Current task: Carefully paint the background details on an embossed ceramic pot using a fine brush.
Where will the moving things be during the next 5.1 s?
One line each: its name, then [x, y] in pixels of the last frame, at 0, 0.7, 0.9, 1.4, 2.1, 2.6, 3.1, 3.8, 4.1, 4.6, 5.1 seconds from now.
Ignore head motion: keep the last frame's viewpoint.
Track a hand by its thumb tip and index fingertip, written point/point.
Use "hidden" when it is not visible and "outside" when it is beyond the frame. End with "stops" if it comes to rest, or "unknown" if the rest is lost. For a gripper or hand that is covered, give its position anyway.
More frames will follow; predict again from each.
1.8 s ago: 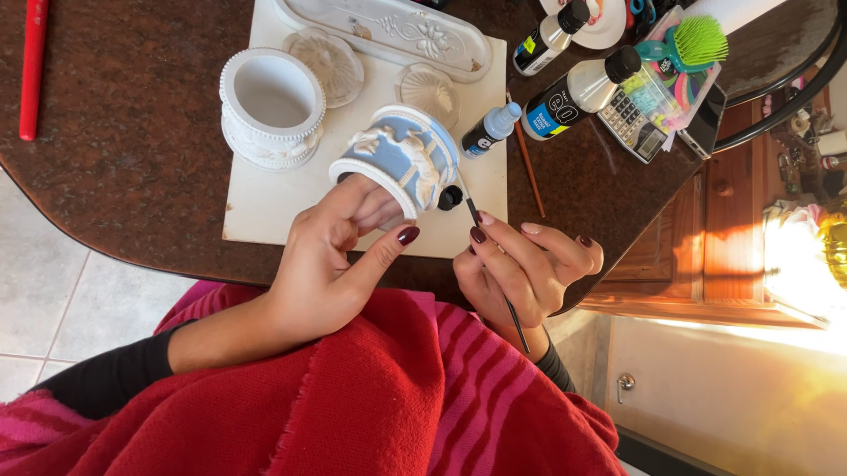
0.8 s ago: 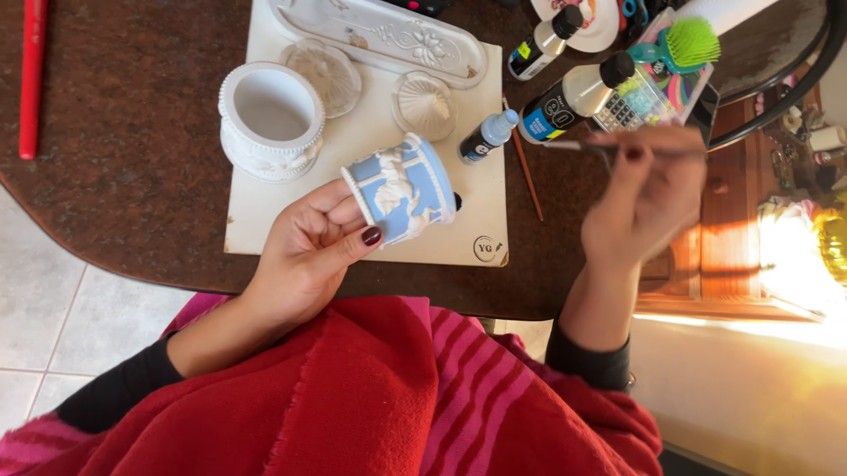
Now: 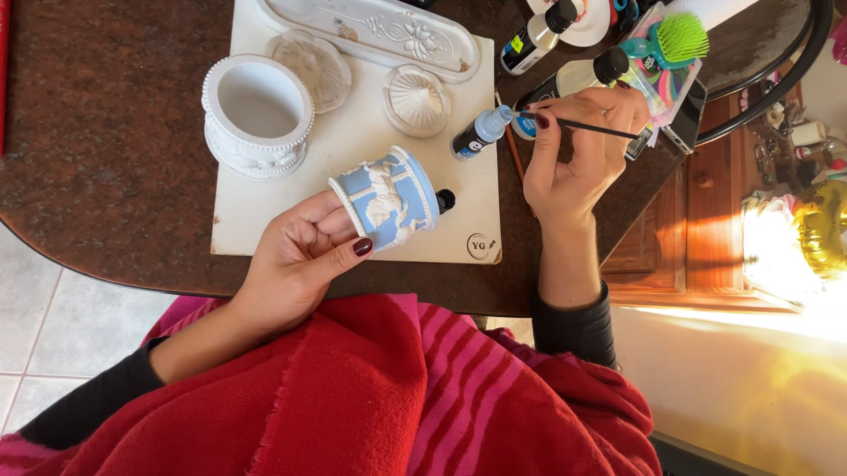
blue and white embossed ceramic pot: [385, 198] [385, 201] [386, 204] [375, 199] [372, 195] stops
fine black paintbrush: [577, 124] [630, 181] [540, 259] [481, 289] [475, 282] [477, 283] [477, 283] [472, 282] [471, 288] [469, 285] [463, 286]
left hand: [363, 246]/[379, 190] [365, 247]/[381, 195] [367, 253]/[381, 198] [367, 254]/[376, 199] [375, 260]/[380, 210] [376, 259]/[381, 210] [375, 260]/[380, 209] [374, 257]/[379, 209] [368, 254]/[374, 205] [365, 248]/[369, 201] [363, 245]/[368, 198]
right hand: [539, 109]/[540, 108] [630, 196]/[635, 182] [529, 248]/[551, 253] [458, 247]/[463, 245] [450, 239]/[453, 238] [452, 239]/[453, 238] [452, 242]/[453, 240] [453, 242]/[452, 241] [450, 245]/[452, 245] [450, 244]/[451, 243] [447, 248]/[445, 245]

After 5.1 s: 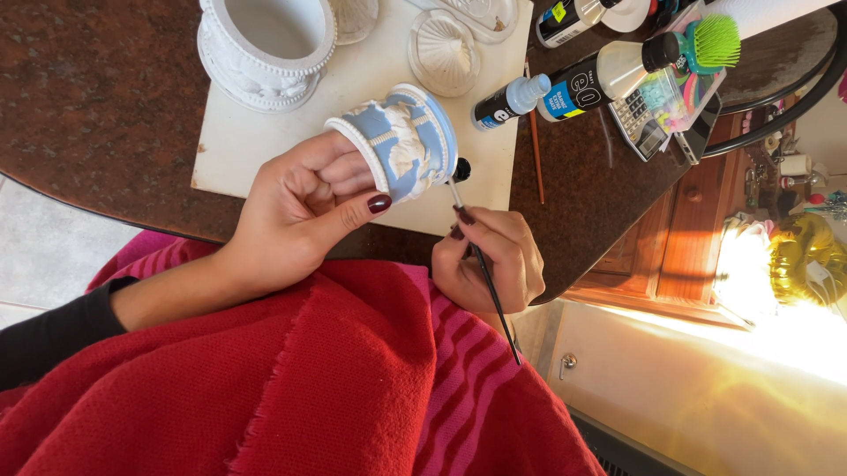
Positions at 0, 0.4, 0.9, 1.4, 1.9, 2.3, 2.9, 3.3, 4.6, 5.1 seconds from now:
blue and white embossed ceramic pot: [394, 144] [394, 144] [430, 139] [448, 152] [401, 137] [397, 141] [397, 134] [395, 134] [394, 143] [391, 142]
fine black paintbrush: [483, 267] [479, 270] [488, 219] [495, 233] [660, 113] [612, 109] [553, 103] [551, 105] [619, 108] [584, 202]
left hand: [378, 204]/[394, 150] [374, 202]/[391, 147] [381, 184]/[417, 119] [399, 225]/[429, 169] [376, 219]/[392, 153] [374, 218]/[386, 145] [376, 212]/[385, 140] [376, 213]/[388, 142] [374, 219]/[388, 160] [375, 217]/[382, 155]
right hand: [470, 223]/[473, 219] [467, 227]/[470, 223] [391, 225]/[498, 164] [404, 217]/[503, 181] [675, 123]/[670, 96] [601, 89]/[591, 84] [495, 126]/[552, 60] [500, 128]/[561, 58] [588, 82]/[566, 99] [585, 185]/[584, 182]

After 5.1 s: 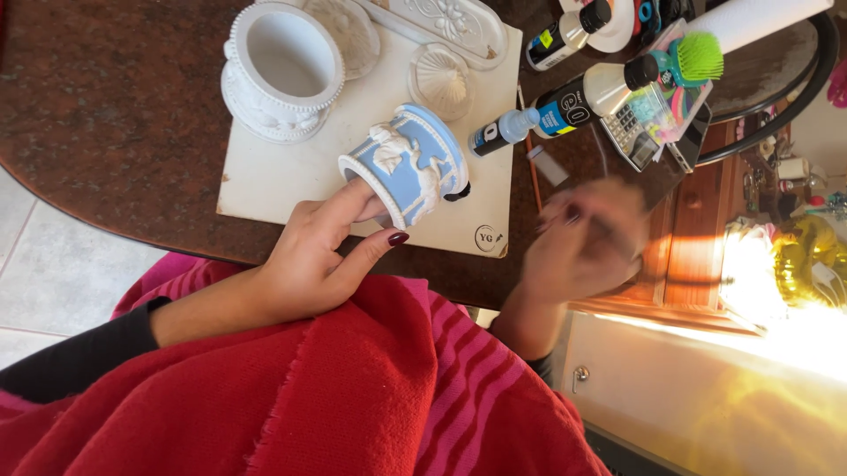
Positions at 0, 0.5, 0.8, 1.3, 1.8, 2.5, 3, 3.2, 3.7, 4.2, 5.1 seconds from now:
fine black paintbrush: [589, 212] [510, 258] [506, 252] [503, 252] [504, 254] [503, 258] [503, 260] [507, 261] [561, 244] [560, 237] [549, 236]
left hand: [392, 235]/[398, 177] [390, 229]/[391, 180] [391, 229]/[392, 183] [391, 229]/[393, 183] [389, 228]/[391, 180] [390, 229]/[390, 176] [388, 228]/[389, 176] [388, 227]/[390, 177] [388, 235]/[398, 190] [389, 239]/[400, 194] [390, 243]/[400, 200]
right hand: [589, 195]/[588, 193] [484, 209]/[488, 207] [479, 204]/[485, 200] [480, 203]/[482, 196] [479, 209]/[482, 201] [478, 214]/[477, 205] [476, 217]/[477, 209] [485, 218]/[486, 211] [524, 208]/[532, 203] [515, 206]/[526, 206] [511, 203]/[522, 209]

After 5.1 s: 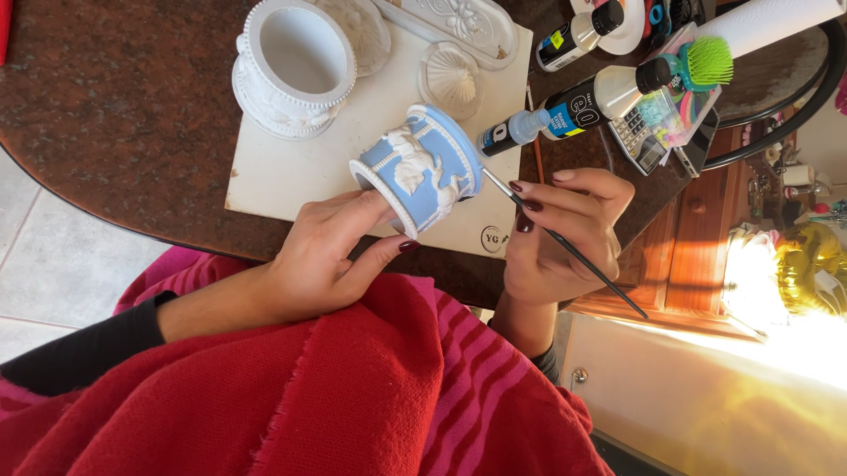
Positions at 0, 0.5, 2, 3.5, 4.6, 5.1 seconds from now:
fine black paintbrush: [561, 239] [566, 248] [558, 262] [558, 269] [559, 277] [570, 275]
left hand: [400, 241]/[411, 199] [398, 242]/[409, 197] [399, 243]/[413, 193] [386, 248]/[401, 182] [388, 243]/[398, 173] [387, 243]/[397, 174]
right hand: [523, 205]/[535, 211] [524, 213]/[533, 215] [524, 220]/[533, 218] [525, 229]/[535, 225] [521, 238]/[530, 231] [529, 231]/[537, 225]

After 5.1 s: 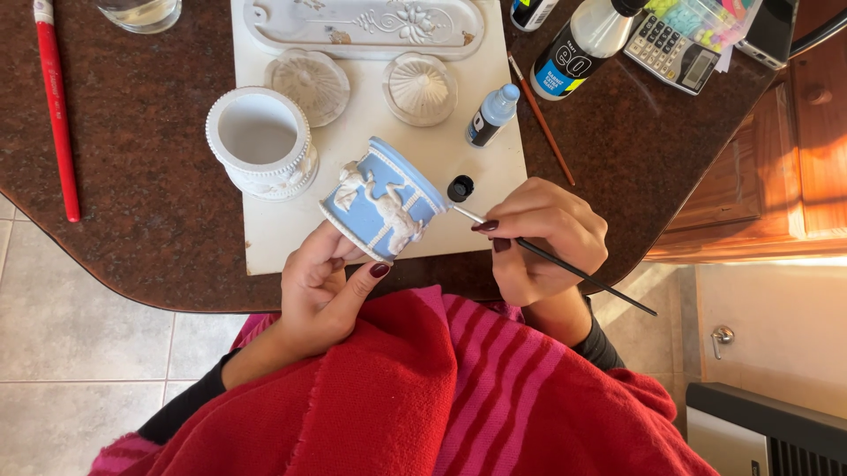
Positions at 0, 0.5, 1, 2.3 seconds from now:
fine black paintbrush: [551, 258] [527, 254] [540, 257] [590, 83]
right hand: [500, 222]/[494, 217] [488, 222]/[484, 220] [496, 220]/[495, 218] [546, 76]/[549, 80]

